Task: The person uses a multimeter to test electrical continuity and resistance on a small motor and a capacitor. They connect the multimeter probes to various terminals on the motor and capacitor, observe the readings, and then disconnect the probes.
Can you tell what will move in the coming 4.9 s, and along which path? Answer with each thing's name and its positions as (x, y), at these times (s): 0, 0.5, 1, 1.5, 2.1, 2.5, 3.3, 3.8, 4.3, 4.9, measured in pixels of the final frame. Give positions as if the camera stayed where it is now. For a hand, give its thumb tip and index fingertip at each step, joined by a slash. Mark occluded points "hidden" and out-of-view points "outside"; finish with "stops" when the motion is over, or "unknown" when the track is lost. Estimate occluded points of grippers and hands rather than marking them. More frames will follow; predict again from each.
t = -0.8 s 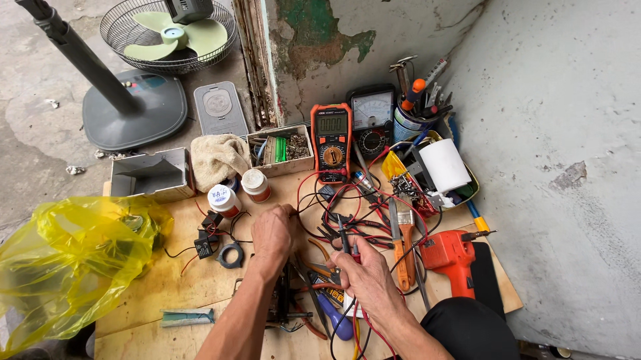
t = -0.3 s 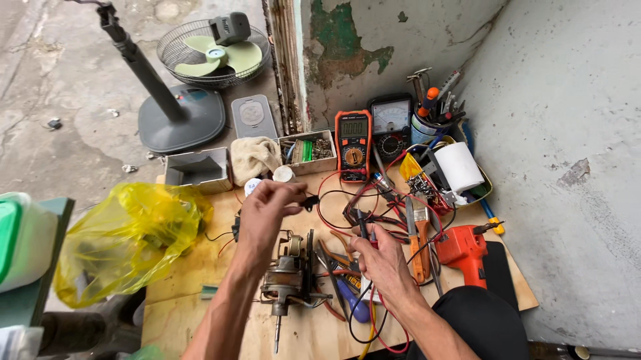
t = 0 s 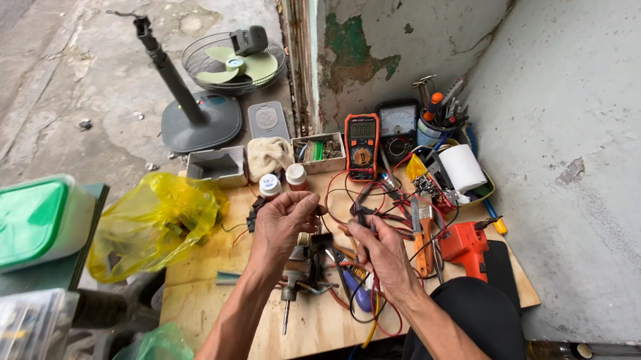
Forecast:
small black capacitor with wires: (322, 241) (315, 296) (282, 312) (290, 309) (289, 293) hidden hidden hidden hidden hidden
black multimeter probe: (362, 220) (318, 249) hidden hidden (304, 289) (303, 303) stops
red multimeter probe: (373, 229) (335, 259) hidden hidden hidden hidden (318, 294) (318, 295) (322, 295) (323, 292)
left hand: (317, 197)/(317, 200) (300, 248)/(297, 239) (278, 258)/(280, 251) (279, 258)/(279, 251) (294, 261)/(289, 264) (296, 276)/(288, 276) (298, 273)/(294, 273) stops
right hand: (351, 224)/(353, 231) (309, 268)/(309, 262) (299, 266)/(289, 263) (299, 265)/(291, 268) (313, 254)/(310, 233) (289, 279)/(280, 268) (296, 273)/(285, 272) (293, 277)/(286, 271) (298, 278)/(290, 271) (299, 274)/(288, 266)

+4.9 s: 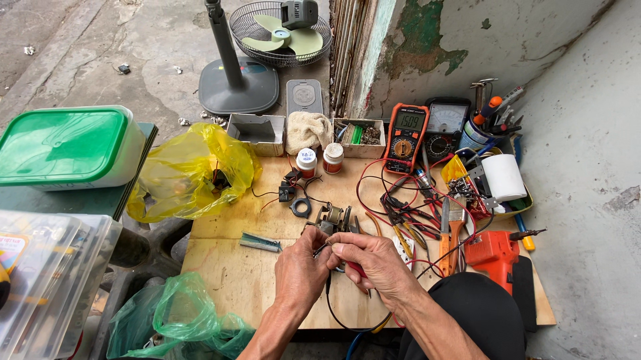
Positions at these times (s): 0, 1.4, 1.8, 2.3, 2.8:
black multimeter probe: (329, 279) (349, 277) (356, 278) (366, 279) (367, 279)
red multimeter probe: (356, 268) (366, 265) (371, 265) (379, 264) (380, 264)
left hand: (331, 249)/(324, 247) (344, 252)/(338, 248) (353, 250)/(347, 247) (363, 249)/(354, 249) (364, 251)/(354, 250)
right hand: (336, 246)/(324, 238) (351, 243)/(338, 232) (355, 241)/(342, 230) (365, 240)/(353, 229) (366, 240)/(353, 230)

